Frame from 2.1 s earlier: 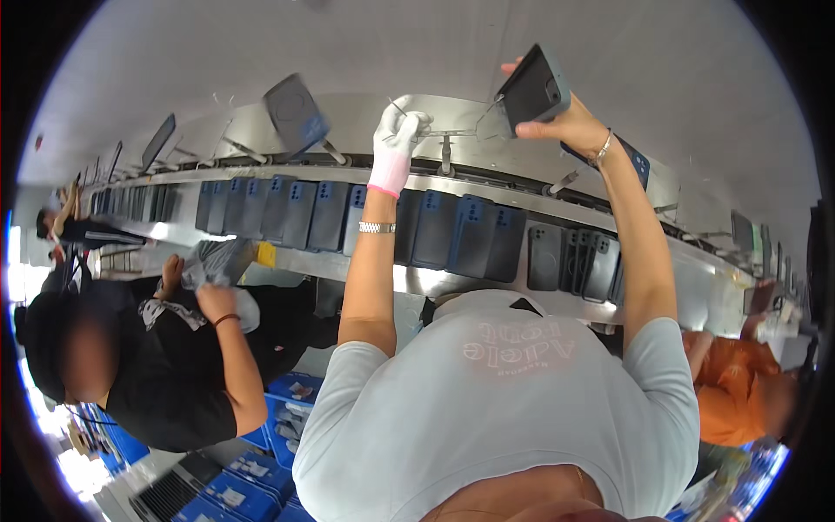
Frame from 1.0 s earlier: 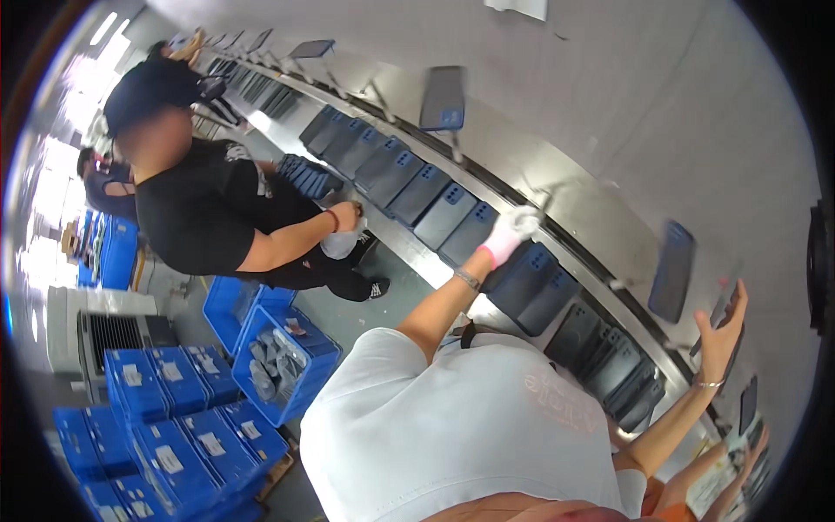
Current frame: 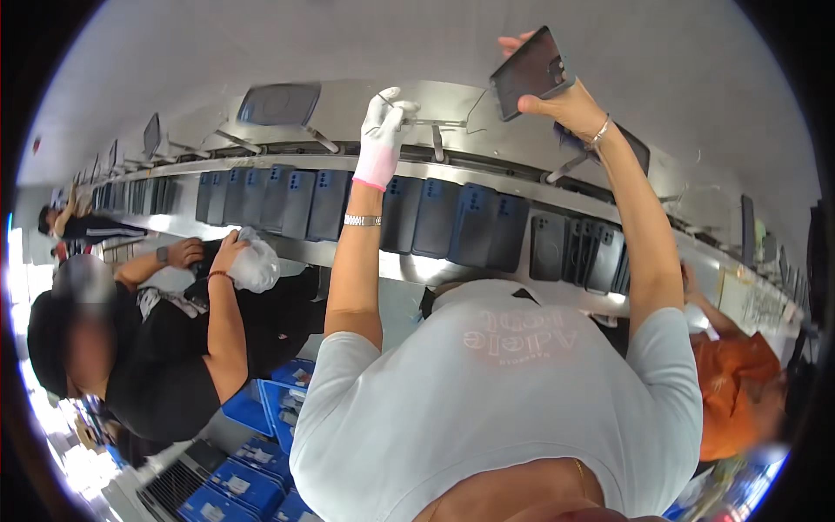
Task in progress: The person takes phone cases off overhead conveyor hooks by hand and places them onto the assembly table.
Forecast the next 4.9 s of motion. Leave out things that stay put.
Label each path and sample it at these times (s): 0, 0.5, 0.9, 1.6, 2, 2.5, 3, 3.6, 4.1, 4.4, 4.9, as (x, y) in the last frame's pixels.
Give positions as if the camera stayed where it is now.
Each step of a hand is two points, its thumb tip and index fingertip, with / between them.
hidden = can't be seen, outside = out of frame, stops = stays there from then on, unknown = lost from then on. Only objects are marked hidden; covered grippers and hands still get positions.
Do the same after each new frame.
dark gray phone case stack: (530, 74) (579, 141) (679, 177) hidden hidden hidden hidden hidden hidden hidden hidden
dark gray phone case stack: (547, 248) (547, 248) (547, 248) (541, 240) (567, 244) (640, 155) (641, 164) (689, 149) (546, 78) (570, 108) (594, 143)
left hand: (402, 111)/(400, 91) (561, 157)/(560, 132) (541, 198)/(540, 180) (445, 194)/(442, 179) (391, 127)/(350, 124) (511, 127)/(506, 112) (645, 183)/(638, 165) (433, 157)/(386, 145) (339, 117)/(332, 115) (437, 121)/(432, 102) (601, 170)/(599, 138)
right hand: (515, 105)/(518, 42) (562, 176)/(566, 107) (595, 222)/(621, 195) (527, 251)/(564, 223) (555, 278)/(562, 208) (626, 187)/(642, 117) (649, 198)/(651, 145) (676, 180)/(691, 124) (523, 124)/(521, 34) (556, 156)/(558, 72) (605, 180)/(606, 120)

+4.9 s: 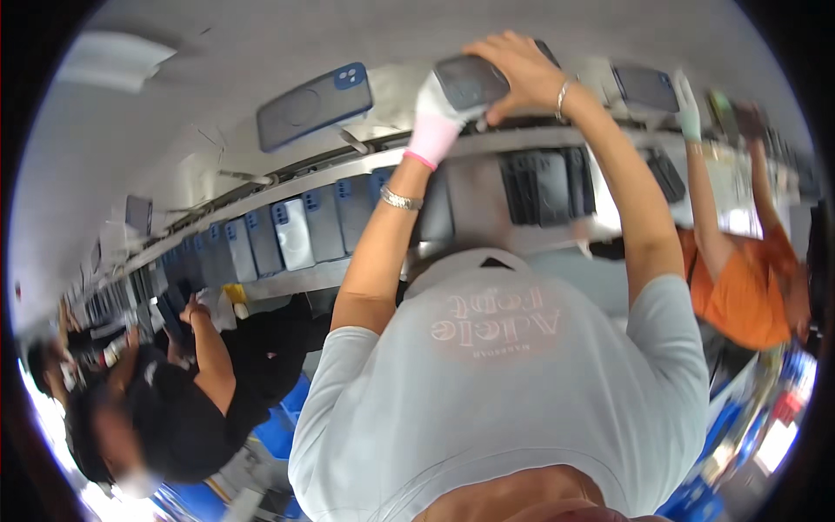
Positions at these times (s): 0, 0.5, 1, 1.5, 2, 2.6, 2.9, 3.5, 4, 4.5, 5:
dark gray phone case stack: (488, 76) (631, 77) hidden hidden hidden hidden hidden hidden hidden hidden hidden
dark gray phone case stack: (552, 187) (552, 187) (544, 184) (458, 110) (524, 50) (609, 51) (607, 74) (315, 79) (500, 45) (563, 59) (561, 34)
left hand: (487, 101)/(471, 69) (475, 179)/(472, 161) (357, 192)/(352, 180) (266, 132)/(253, 132) (426, 92)/(414, 78) (512, 146)/(508, 127) (357, 167)/(335, 159) (244, 151)/(240, 142) (386, 104)/(373, 92) (537, 103)/(524, 75) (303, 171)/(276, 178)
right hand: (496, 109)/(469, 48) (525, 191)/(555, 158) (535, 201)/(559, 157) (469, 177)/(448, 80) (513, 104)/(504, 31) (617, 84)/(621, 28) (598, 119)/(594, 44) (360, 127)/(346, 17) (492, 113)/(481, 16) (574, 102)/(559, 42) (548, 78)/(561, 6)

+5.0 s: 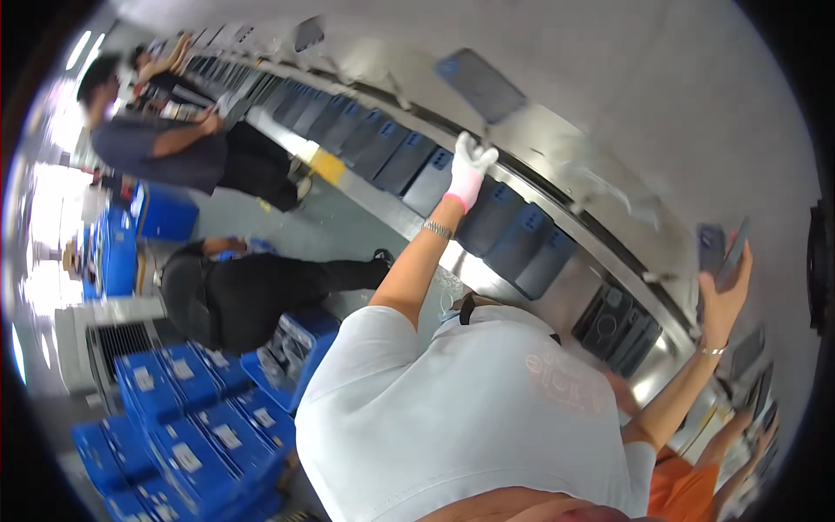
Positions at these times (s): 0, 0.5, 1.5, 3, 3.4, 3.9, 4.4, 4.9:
dark gray phone case stack: (732, 256) (643, 156) (686, 255) hidden hidden hidden hidden hidden
dark gray phone case stack: (603, 320) (603, 320) (603, 320) (583, 306) (717, 286) (718, 297) (770, 348) (679, 163)
left hand: (495, 151)/(467, 133) (496, 129)/(453, 105) (666, 265)/(676, 232) (527, 133)/(517, 120) (630, 189)/(637, 177) (696, 302)/(702, 284) (601, 260)/(603, 249) (490, 101)/(473, 82)
right hand: (701, 270)/(741, 237) (619, 195)/(647, 116) (663, 272)/(694, 230) (570, 316)/(603, 300) (678, 291)/(707, 259) (710, 320)/(732, 281) (749, 351)/(771, 324) (647, 198)/(672, 123)

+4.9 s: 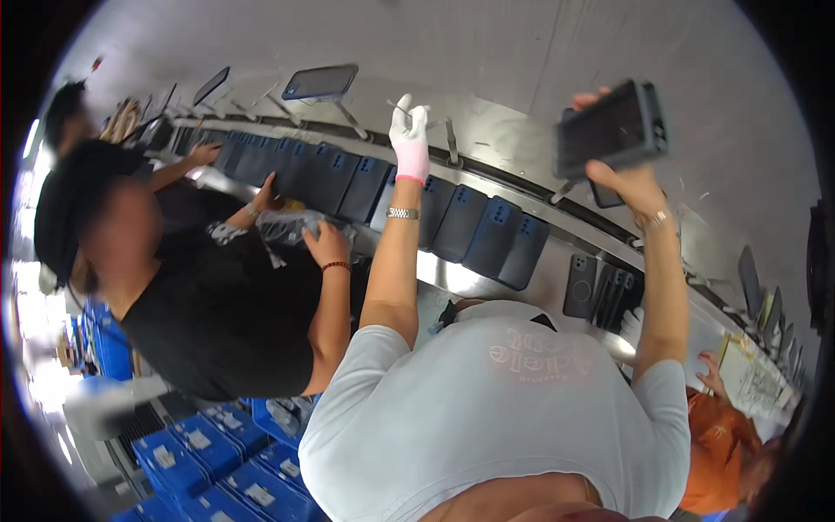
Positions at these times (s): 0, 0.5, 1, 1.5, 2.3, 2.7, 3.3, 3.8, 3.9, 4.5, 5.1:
dark gray phone case stack: (609, 130) (649, 165) (678, 221) (585, 278) (587, 278) (635, 176) (681, 205) (720, 224) (737, 242) (547, 99) (596, 150)
left hand: (425, 111)/(405, 96) (562, 165)/(553, 153) (597, 217)/(591, 187) (510, 223)/(512, 210) (457, 144)/(388, 112) (519, 184)/(495, 144) (618, 196)/(613, 180) (611, 246)/(616, 229) (579, 241)/(585, 229) (450, 144)/(409, 123) (556, 167)/(546, 146)
right hand: (586, 170)/(599, 91) (617, 199)/(643, 134) (657, 251)/(693, 203) (568, 282)/(605, 278) (573, 299)/(599, 259) (599, 199)/(630, 149) (662, 231)/(688, 187) (707, 245)/(734, 218) (716, 258)/(736, 232) (533, 141)/(547, 72) (582, 192)/(603, 125)

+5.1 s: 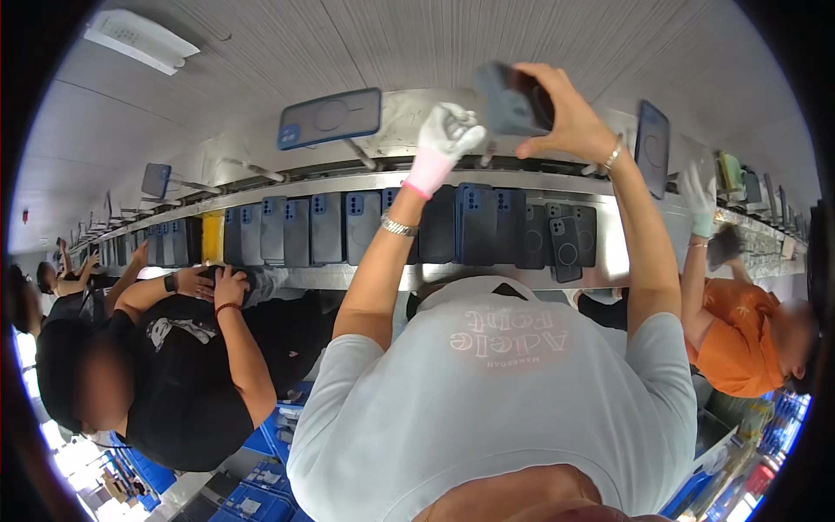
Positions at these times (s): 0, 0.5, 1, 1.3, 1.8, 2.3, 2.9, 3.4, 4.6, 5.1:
dark gray phone case stack: (517, 100) (616, 98) (493, 66) (378, 71) (482, 83) (548, 124) hidden hidden hidden hidden
dark gray phone case with ring: (564, 243) (564, 243) (564, 243) (564, 243) (564, 243) (564, 243) (565, 238) (573, 226) (585, 128) (695, 147)
left hand: (481, 135)/(462, 116) (499, 189)/(500, 169) (273, 166)/(224, 194) (321, 150)/(281, 150) (370, 134)/(365, 128) (543, 150)/(529, 115) (490, 216)/(488, 196) (393, 193)/(365, 180) (585, 140)/(579, 115) (527, 205)/(526, 189)
right hand: (519, 152)/(515, 70) (611, 129)/(628, 76) (472, 119)/(477, 31) (370, 120)/(366, 39) (462, 135)/(454, 53) (546, 166)/(539, 105) (545, 272)/(556, 229) (577, 256)/(585, 219) (599, 165)/(594, 96) (548, 254)/(574, 211)

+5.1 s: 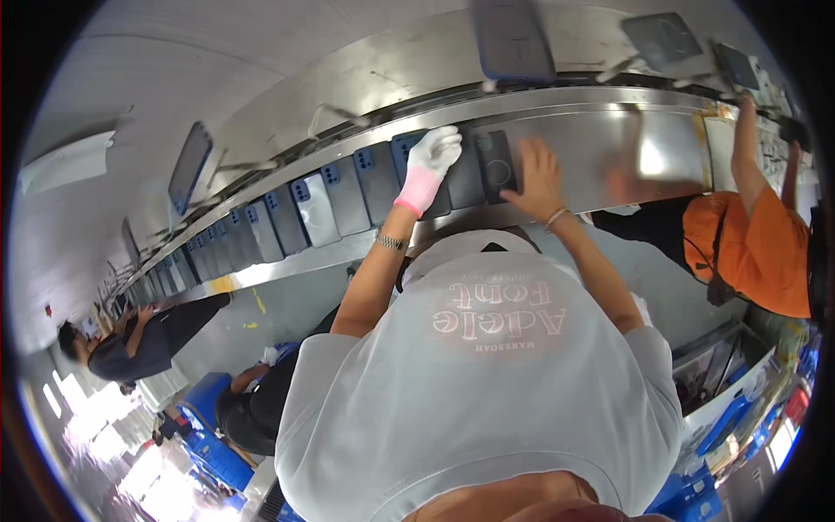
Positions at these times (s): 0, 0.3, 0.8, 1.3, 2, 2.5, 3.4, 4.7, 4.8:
dark gray phone case with ring: (494, 166) (504, 155) (469, 143) (484, 38) (611, 26) hidden hidden hidden hidden
blue phone case stack: hidden hidden hidden hidden hidden (394, 175) (185, 167) (195, 206) (193, 245)
left hand: (458, 149)/(456, 131) (369, 175)/(364, 160) (256, 142)/(232, 152) (376, 73)/(362, 51) (457, 138)/(446, 109) (401, 166)/(385, 133) (194, 180)/(189, 169) (227, 248)/(220, 245) (220, 253)/(208, 265)
right hand: (505, 191)/(523, 139) (511, 191)/(518, 145) (468, 200)/(462, 116) (453, 89)/outside (558, 94)/(573, 41) (384, 196)/(400, 160) (191, 201)/(184, 152) (205, 228)/(187, 183) (202, 267)/(186, 224)

